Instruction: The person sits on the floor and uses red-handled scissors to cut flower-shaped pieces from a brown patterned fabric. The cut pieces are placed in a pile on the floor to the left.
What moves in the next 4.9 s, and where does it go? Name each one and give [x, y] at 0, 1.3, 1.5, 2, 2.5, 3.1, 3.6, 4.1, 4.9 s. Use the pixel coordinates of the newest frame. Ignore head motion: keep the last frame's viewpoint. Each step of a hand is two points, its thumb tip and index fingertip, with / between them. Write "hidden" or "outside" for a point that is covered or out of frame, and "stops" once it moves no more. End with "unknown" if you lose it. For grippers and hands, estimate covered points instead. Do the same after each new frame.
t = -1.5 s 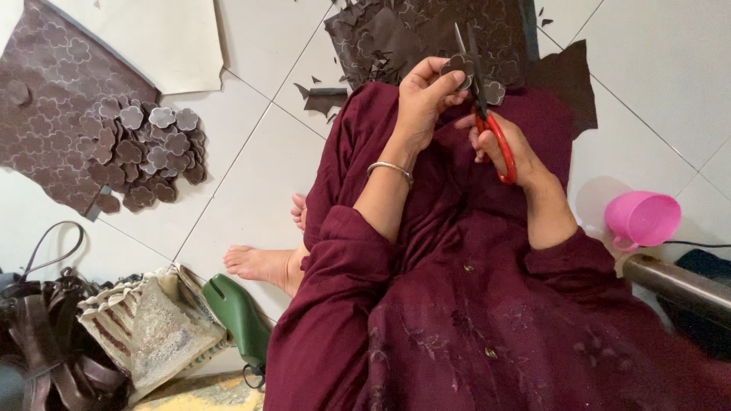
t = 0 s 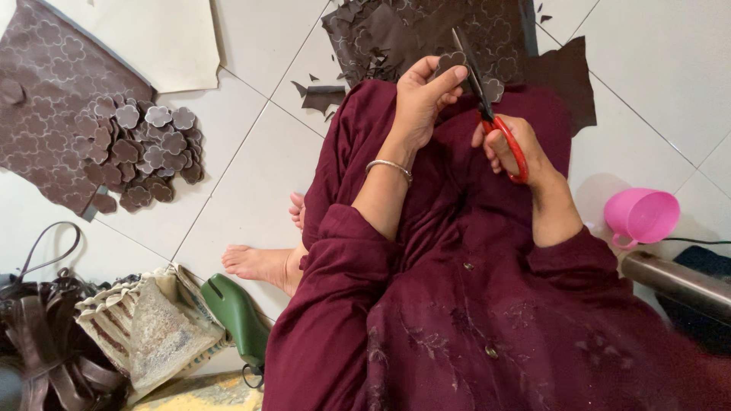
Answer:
red-handled scissors: [490, 120] [526, 85] [525, 85] [523, 82] [516, 86] [516, 87] [514, 89] [511, 84] [564, 74]
brown flower-shaped fabric piece: [451, 66] [244, 51] hidden hidden hidden hidden hidden hidden hidden
left hand: [461, 69]/[453, 66] [241, 62]/[244, 59] [135, 119]/[135, 121] [447, 46]/[438, 3] [434, 27]/[430, 12] outside outside outside [481, 87]/[487, 69]
right hand: [493, 133]/[481, 145] [546, 74]/[514, 101] [544, 76]/[513, 102] [541, 74]/[513, 98] [534, 81]/[504, 101] [532, 82]/[505, 104] [532, 86]/[505, 109] [533, 77]/[496, 97] [513, 92]/[512, 100]

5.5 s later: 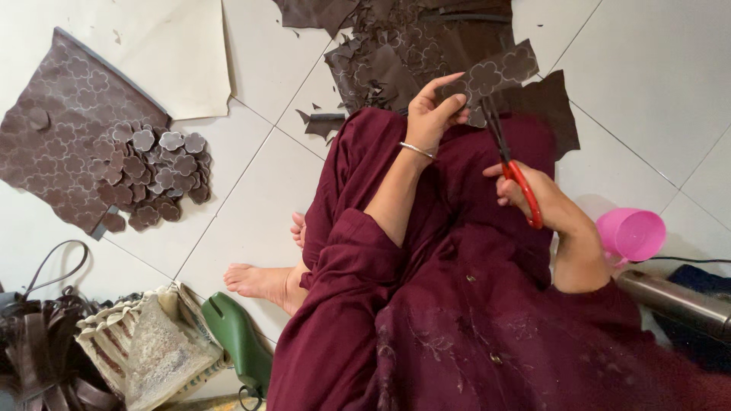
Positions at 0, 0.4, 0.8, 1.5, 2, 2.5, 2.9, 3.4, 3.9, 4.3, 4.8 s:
red-handled scissors: [505, 159] [497, 147] [497, 147] [497, 148] [498, 147] [496, 146] [497, 143] [492, 142] [493, 143] [501, 138] [491, 141]
brown flower-patterned fabric strip: [491, 76] [495, 87] [499, 92] [500, 94] [500, 95] [496, 93] [496, 92] hidden hidden hidden hidden
left hand: [462, 97]/[463, 76] [469, 103]/[461, 77] [472, 107]/[463, 89] [474, 109]/[464, 91] [473, 109]/[465, 93] [472, 107]/[464, 92] [473, 108]/[463, 92] [473, 107]/[463, 92] [472, 107]/[464, 92] [467, 100]/[463, 91] [476, 104]/[472, 104]
right hand: [501, 181]/[489, 175] [494, 162]/[479, 162] [498, 164]/[478, 163] [511, 165]/[484, 172] [516, 164]/[482, 173] [513, 161]/[483, 174] [514, 156]/[486, 174] [511, 154]/[478, 172] [511, 152]/[486, 175] [506, 154]/[475, 155] [497, 163]/[472, 154]

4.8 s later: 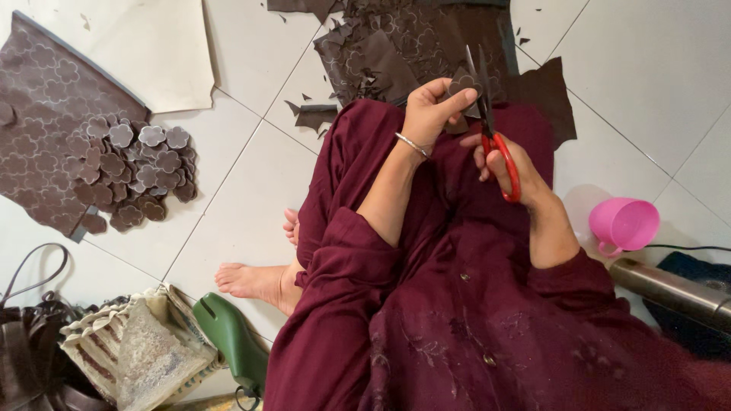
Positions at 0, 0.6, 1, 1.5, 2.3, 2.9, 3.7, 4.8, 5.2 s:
red-handled scissors: [488, 131] [491, 133] [498, 135] [500, 137] [495, 134] [498, 132] [507, 137] [496, 127] [495, 92]
brown flower-shaped fabric piece: [464, 90] [464, 90] [463, 87] [461, 85] [463, 89] [466, 94] [466, 92] [459, 86] [451, 72]
left hand: [472, 93]/[467, 93] [472, 92]/[467, 94] [471, 92]/[467, 89] [467, 91]/[463, 88] [471, 92]/[466, 91] [475, 99]/[469, 97] [471, 94]/[465, 97] [467, 85]/[462, 87] [469, 69]/[461, 66]
right hand: [494, 154]/[467, 144] [506, 154]/[473, 154] [511, 152]/[487, 163] [512, 154]/[493, 167] [508, 150]/[481, 161] [503, 151]/[476, 150] [519, 158]/[497, 163] [494, 138]/[480, 152] [492, 96]/[466, 104]

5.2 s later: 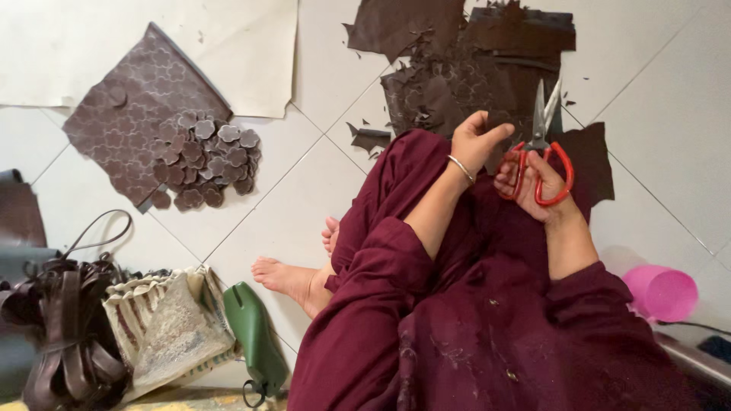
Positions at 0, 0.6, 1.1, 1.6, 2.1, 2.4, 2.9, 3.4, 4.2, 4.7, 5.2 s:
red-handled scissors: [537, 146] [529, 139] [530, 139] [530, 137] [529, 137] [529, 137] [529, 138] [504, 153] [500, 162] stops
brown flower-shaped fabric piece: [497, 122] [502, 136] [503, 142] [501, 145] [497, 143] [498, 144] [498, 136] [484, 113] [487, 117] stops
left hand: [515, 122]/[507, 118] [514, 140]/[517, 122] [515, 135]/[516, 125] [508, 135]/[510, 129] [504, 135]/[504, 126] [503, 135]/[503, 123] [503, 131]/[507, 117] [486, 113]/[479, 101] [492, 122]/[483, 108] stops
right hand: [533, 149]/[507, 153] [510, 152]/[504, 145] [510, 152]/[505, 145] [510, 153]/[502, 138] [511, 153]/[500, 142] [510, 153]/[502, 144] [510, 150]/[502, 141] [508, 164]/[477, 161] [515, 180]/[468, 168] stops

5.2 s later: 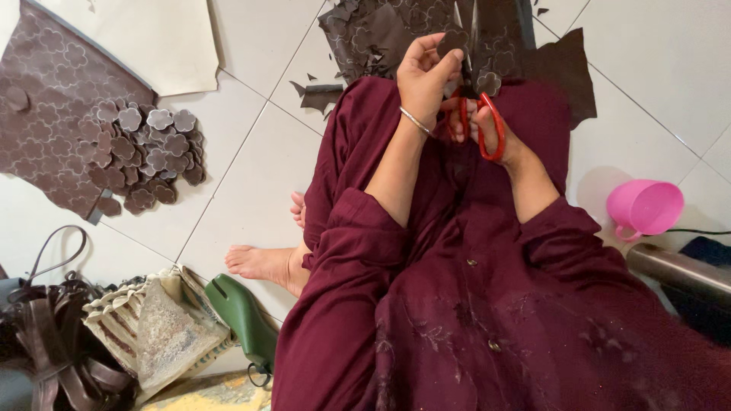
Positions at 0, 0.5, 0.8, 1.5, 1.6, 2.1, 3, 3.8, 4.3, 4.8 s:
red-handled scissors: [472, 95] [473, 95] [474, 94] [476, 98] [476, 97] [476, 97] [474, 99] [511, 77] [538, 74] [502, 79]
brown flower-shaped fabric piece: [452, 45] [451, 51] [451, 50] [459, 47] [458, 47] [459, 49] [452, 45] [138, 133] hidden hidden
left hand: [458, 51]/[448, 36] [461, 53]/[452, 38] [458, 53]/[450, 38] [465, 57]/[460, 42] [464, 58]/[460, 41] [465, 59]/[459, 39] [454, 55]/[451, 33] [159, 130]/[139, 150] [475, 92]/[476, 74] [452, 31]/[454, 31]
right hand: [493, 108]/[440, 109] [502, 108]/[446, 121] [498, 107]/[454, 125] [490, 116]/[446, 108] [490, 118]/[446, 109] [487, 121]/[445, 118] [490, 117]/[459, 128] [553, 74]/[487, 100] [579, 75]/[526, 91] [523, 83]/[468, 89]

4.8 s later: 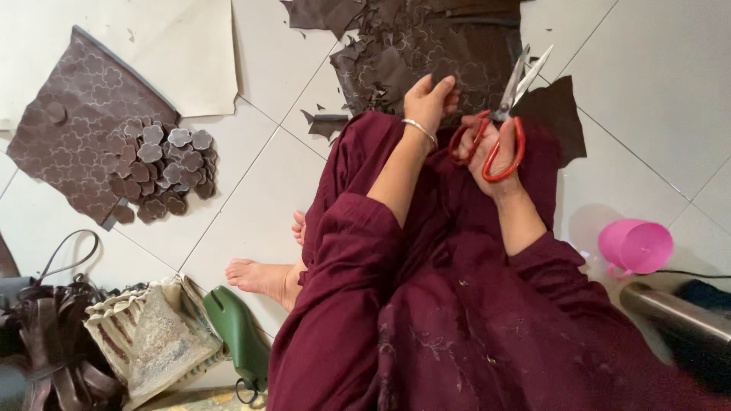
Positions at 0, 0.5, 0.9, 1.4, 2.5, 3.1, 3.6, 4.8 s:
red-handled scissors: [499, 118] [463, 128] stops
brown flower-patterned fabric strip: [464, 87] [461, 71] [468, 74] [465, 75] [460, 77] hidden hidden hidden
left hand: [454, 72]/[455, 73] [450, 78]/[446, 77] [458, 85]/[450, 80] [456, 85]/[451, 76] [454, 84]/[451, 74] [450, 85]/[448, 79] [452, 89]/[449, 87] [450, 88]/[439, 92]
right hand: [518, 122]/[467, 125] [466, 145]/[436, 137] [476, 144]/[439, 139] [482, 145]/[440, 145] [478, 144]/[454, 158] [471, 138]/[455, 159] [479, 145]/[441, 134] [481, 143]/[438, 142]

